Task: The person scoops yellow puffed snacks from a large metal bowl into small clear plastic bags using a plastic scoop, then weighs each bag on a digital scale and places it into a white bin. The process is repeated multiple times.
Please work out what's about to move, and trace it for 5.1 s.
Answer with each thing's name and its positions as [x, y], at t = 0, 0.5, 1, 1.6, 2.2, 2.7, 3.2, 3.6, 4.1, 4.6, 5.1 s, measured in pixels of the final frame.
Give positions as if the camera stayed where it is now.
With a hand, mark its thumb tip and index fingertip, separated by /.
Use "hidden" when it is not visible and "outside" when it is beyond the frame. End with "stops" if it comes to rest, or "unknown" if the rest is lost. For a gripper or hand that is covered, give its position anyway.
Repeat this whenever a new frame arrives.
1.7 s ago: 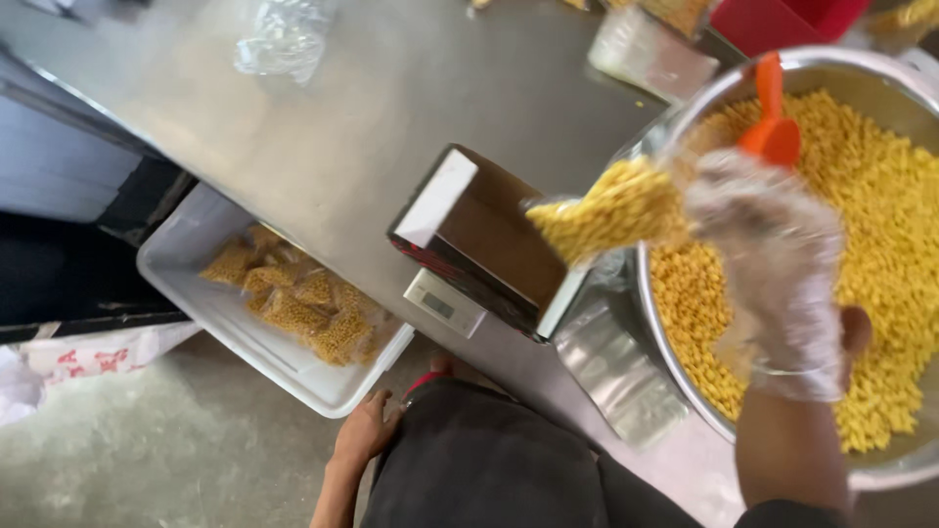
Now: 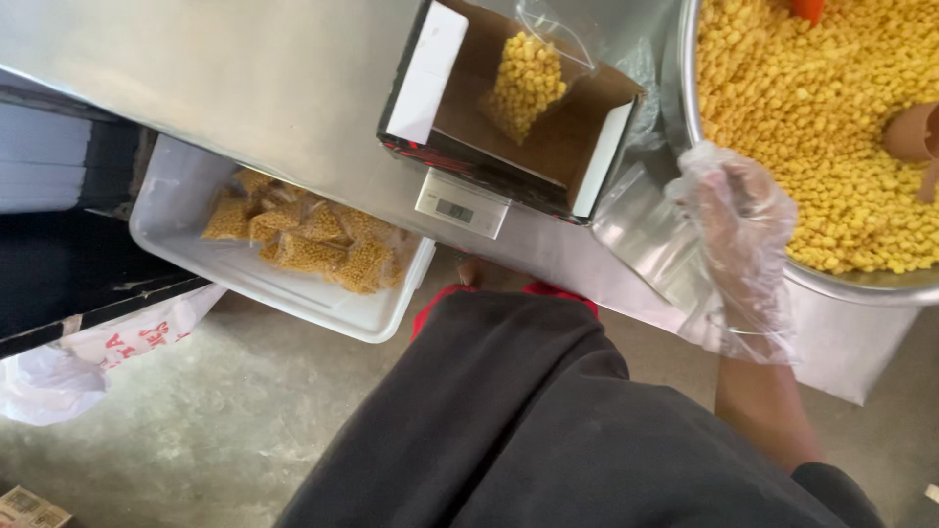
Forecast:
small clear bag of yellow puffed snacks: [528, 82] [530, 77] [631, 77] [875, 267] [904, 284] [921, 289] [893, 288] [888, 301] [855, 305] [878, 295] [880, 301]
right hand: [703, 176]/[696, 161] [565, 58]/[592, 25] [706, 130]/[718, 107] outside outside outside outside outside outside outside outside

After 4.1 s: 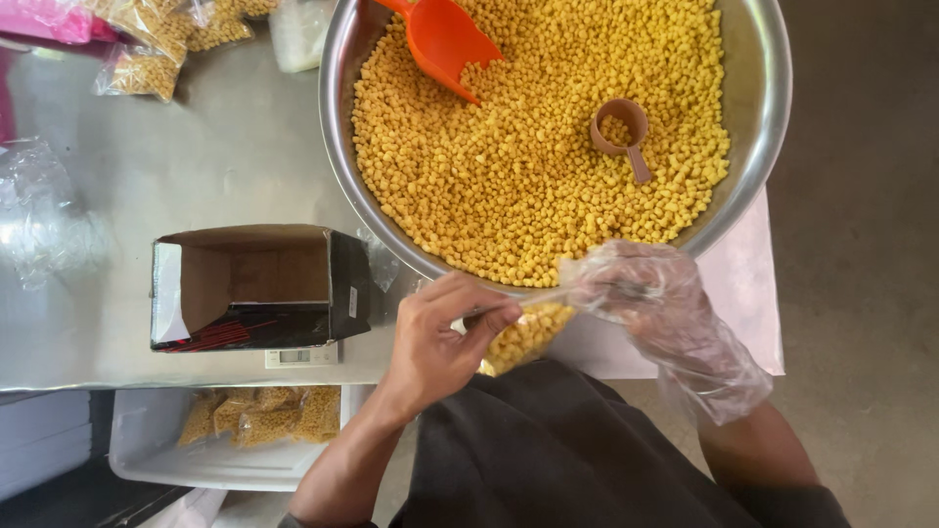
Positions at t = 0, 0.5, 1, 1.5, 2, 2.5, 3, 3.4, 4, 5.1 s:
small clear bag of yellow puffed snacks: [525, 330] [534, 313] [530, 319] [506, 362] [372, 431] [184, 489] hidden hidden hidden hidden
empty clear plastic bag: hidden hidden hidden hidden hidden hidden [459, 310] [459, 310] [463, 311] [491, 337]
left hand: [508, 312]/[507, 300] [516, 320]/[506, 310] [503, 336]/[491, 331] [454, 421]/[422, 404] [329, 486]/[315, 486] [298, 462]/[277, 439] [449, 372]/[440, 350] [545, 318]/[516, 295] [519, 324]/[506, 304] [530, 374]/[512, 359]
right hand: [579, 295]/[583, 284] [560, 298]/[565, 280] [534, 317]/[541, 304] [539, 338]/[520, 327] [380, 401]/[371, 400] [347, 403]/[365, 389] [518, 334]/[525, 333] [589, 324]/[590, 318] [571, 315]/[571, 312] [518, 357]/[518, 367]

